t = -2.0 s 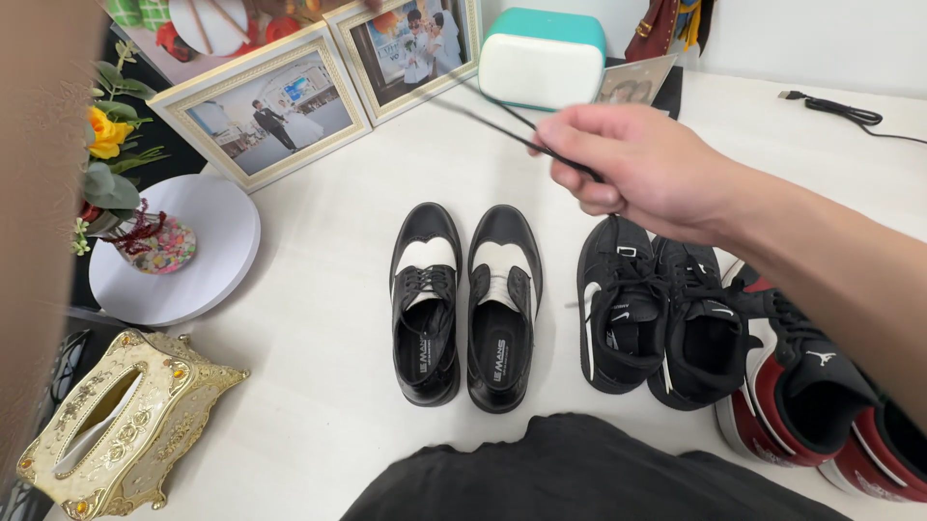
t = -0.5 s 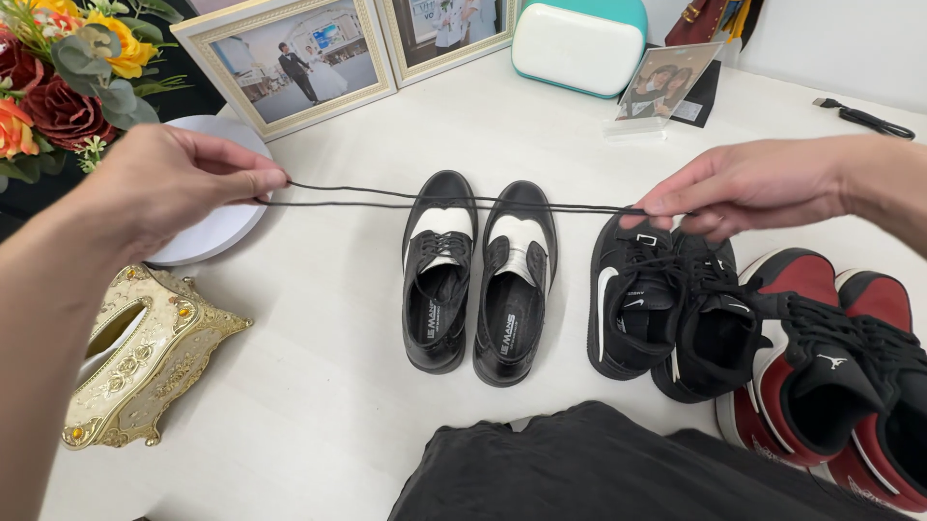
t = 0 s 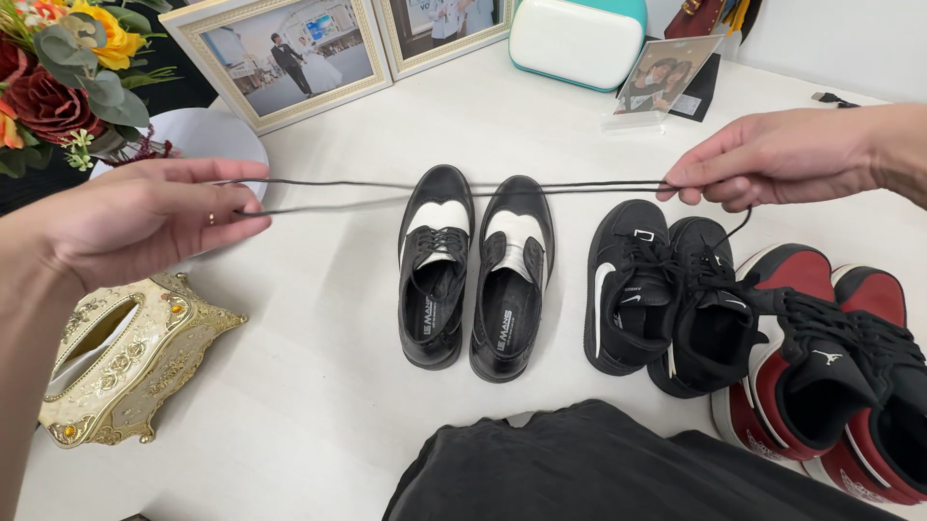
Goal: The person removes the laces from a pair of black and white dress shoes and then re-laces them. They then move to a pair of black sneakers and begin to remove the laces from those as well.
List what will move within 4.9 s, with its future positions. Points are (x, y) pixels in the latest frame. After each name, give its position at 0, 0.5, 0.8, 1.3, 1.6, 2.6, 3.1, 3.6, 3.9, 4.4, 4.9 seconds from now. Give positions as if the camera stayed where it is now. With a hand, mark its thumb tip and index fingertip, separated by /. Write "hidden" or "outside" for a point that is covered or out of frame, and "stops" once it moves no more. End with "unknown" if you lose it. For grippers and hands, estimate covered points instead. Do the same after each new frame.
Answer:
black shoelace: (435, 191) (389, 213) (486, 182) (343, 214) (305, 225) (331, 146) (361, 235) (396, 306) (383, 318) (363, 245) (384, 275)
left hand: (243, 189)/(270, 181) (272, 214)/(281, 206) (493, 202)/(482, 140) (358, 182)/(351, 198) (284, 187)/(286, 199) outside (364, 56)/(347, 82) (392, 299)/(401, 338) (381, 246)/(394, 250) (356, 74)/(360, 91) (395, 272)/(385, 300)
right hand: (676, 170)/(676, 197) (660, 156)/(650, 178) (617, 77)/(593, 104) (517, 235)/(511, 230) (497, 276)/(494, 269) (561, 267)/(557, 292) (410, 403)/(417, 413) (399, 354)/(404, 378) (382, 352)/(389, 376) (362, 307)/(366, 329) (363, 325)/(373, 344)

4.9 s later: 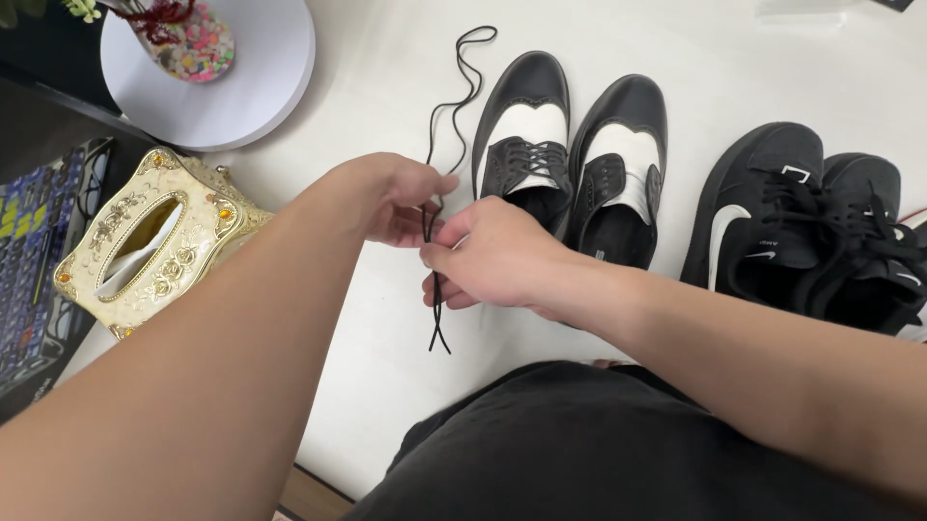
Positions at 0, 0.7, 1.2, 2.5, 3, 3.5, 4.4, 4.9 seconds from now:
black shoelace: (439, 188) (409, 66) outside (419, 91) (476, 187) (439, 130) (410, 141) (414, 149)
left hand: (448, 184)/(435, 215) (390, 57)/(389, 93) outside outside (361, 186)/(420, 214) (403, 85)/(427, 119) (411, 206)/(366, 166) (413, 226)/(378, 199)
right hand: (421, 250)/(430, 270) (446, 160)/(474, 168) outside/(465, 15) (461, 114)/(451, 174) (489, 148)/(483, 196) (467, 186)/(456, 236) (613, 259)/(606, 217) (608, 252)/(611, 221)

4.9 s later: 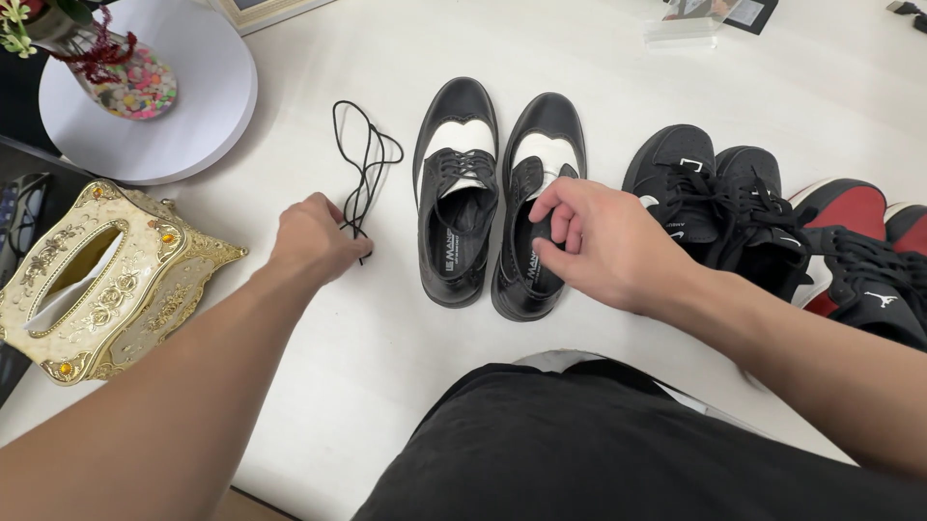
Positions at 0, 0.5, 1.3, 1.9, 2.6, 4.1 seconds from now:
black shoelace: (364, 171) (353, 123) stops
black and white dress shoe: (456, 192) (462, 192) (461, 179) (458, 177) (469, 177) (466, 180)
left hand: (369, 246)/(333, 222) (459, 213)/(428, 193) (435, 176)/(423, 169) (451, 175)/(451, 188) (457, 148)/(452, 158) (299, 140)/(213, 148)
right hand: (543, 252)/(543, 225) (497, 194)/(503, 165) (506, 163)/(505, 149) (510, 155)/(506, 154) (505, 181)/(503, 157) (494, 181)/(496, 161)

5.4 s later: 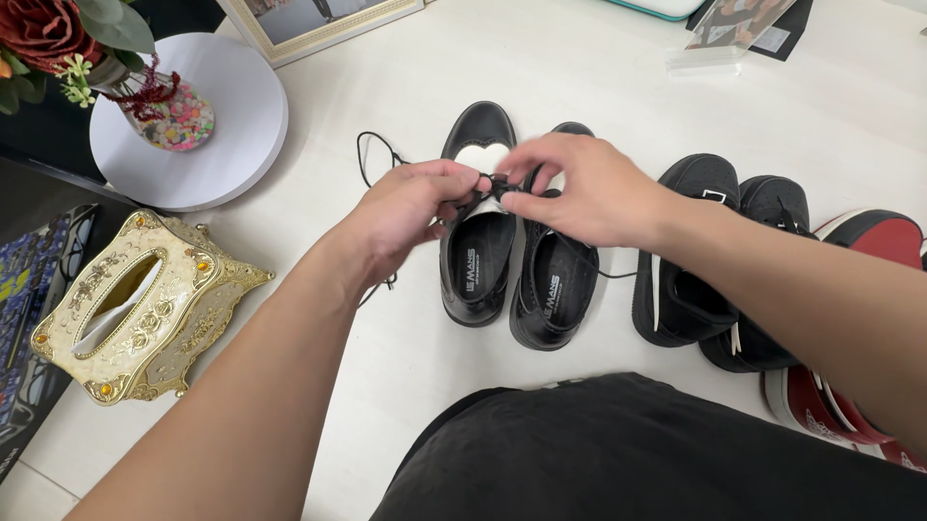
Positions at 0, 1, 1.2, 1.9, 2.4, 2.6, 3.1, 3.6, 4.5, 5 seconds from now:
black shoelace: (492, 188) (473, 183) (483, 184) (482, 183) (485, 184) (491, 184) (478, 174) (474, 177) (469, 171) (474, 169)
left hand: (467, 178)/(479, 189) (424, 185)/(416, 144) (456, 209)/(456, 200) (454, 207)/(454, 191) (449, 206)/(449, 211) (468, 197)/(461, 196) (446, 178)/(441, 189) (458, 196)/(447, 194) (433, 199)/(434, 188) (471, 186)/(450, 179)
right hand: (513, 199)/(515, 177) (514, 170)/(515, 182) (503, 178)/(511, 185) (507, 181)/(499, 158) (555, 172)/(567, 172) (546, 159)/(555, 158) (520, 179)/(517, 160) (494, 187)/(503, 180) (500, 207)/(486, 184) (494, 184)/(503, 171)

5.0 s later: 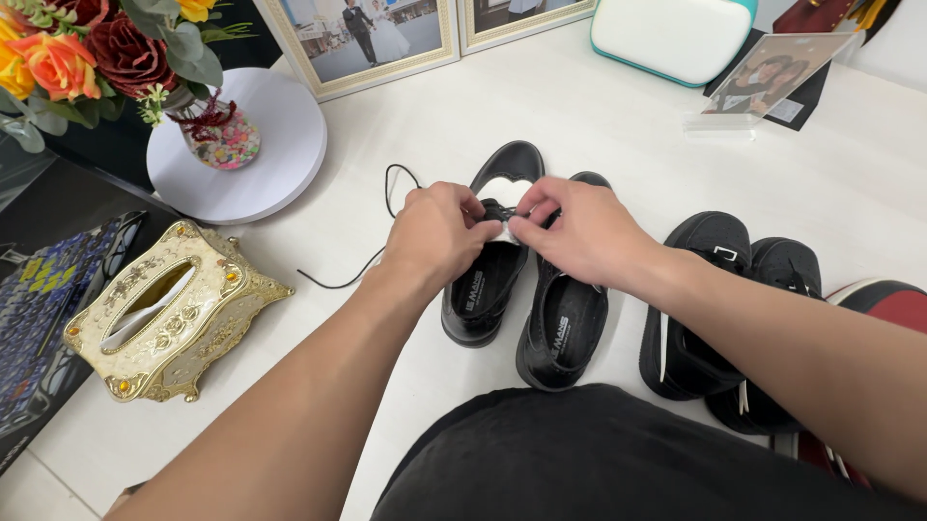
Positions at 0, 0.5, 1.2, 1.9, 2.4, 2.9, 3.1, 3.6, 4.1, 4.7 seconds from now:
black shoelace: (500, 213) (510, 227) (504, 229) (506, 232) (498, 238) (502, 232) (502, 225) (510, 232) (502, 220) (489, 219)
left hand: (495, 228)/(476, 219) (490, 238)/(481, 231) (482, 211)/(475, 225) (488, 229)/(484, 234) (472, 212)/(470, 231) (375, 196)/(383, 206) (394, 197)/(389, 184) (476, 231)/(479, 231) (479, 224)/(476, 229) (377, 219)/(339, 210)
right hand: (517, 229)/(527, 217) (528, 227)/(531, 232) (542, 220)/(533, 229) (527, 233)/(532, 233) (537, 232)/(544, 235) (604, 192)/(615, 197) (585, 201)/(586, 177) (545, 218)/(546, 215) (603, 189)/(611, 186) (568, 213)/(571, 191)

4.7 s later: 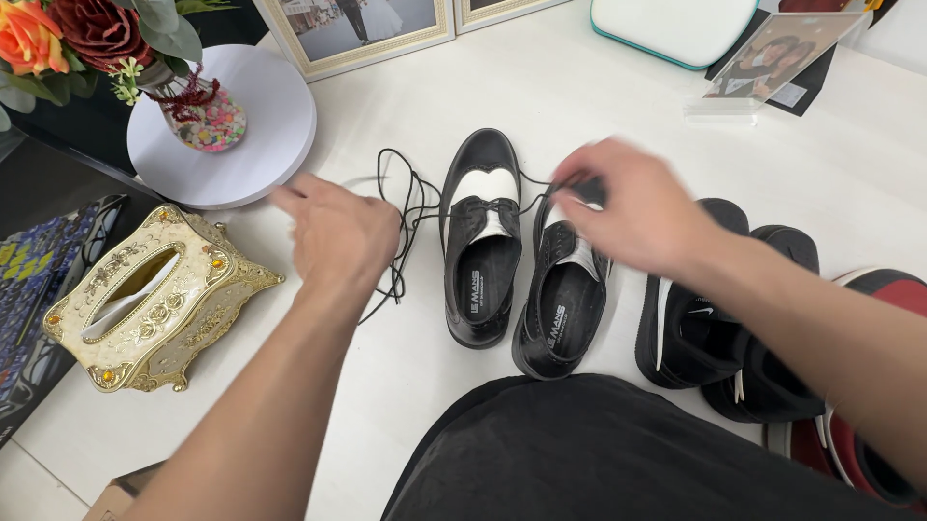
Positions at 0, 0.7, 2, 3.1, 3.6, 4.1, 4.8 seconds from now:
black shoelace: (485, 207) (492, 214) (483, 221) (492, 216) (491, 210) (496, 208) (510, 216)
left hand: (369, 207)/(330, 197) (477, 222)/(468, 227) (390, 195)/(422, 217) (421, 205)/(394, 206) (469, 239)/(465, 240) (461, 240)/(454, 245) (485, 226)/(493, 209)
right hand: (567, 202)/(570, 178) (511, 216)/(512, 212) (517, 222)/(534, 221) (530, 208)/(541, 216) (592, 146)/(594, 142) (575, 167)/(567, 162) (512, 243)/(506, 208)

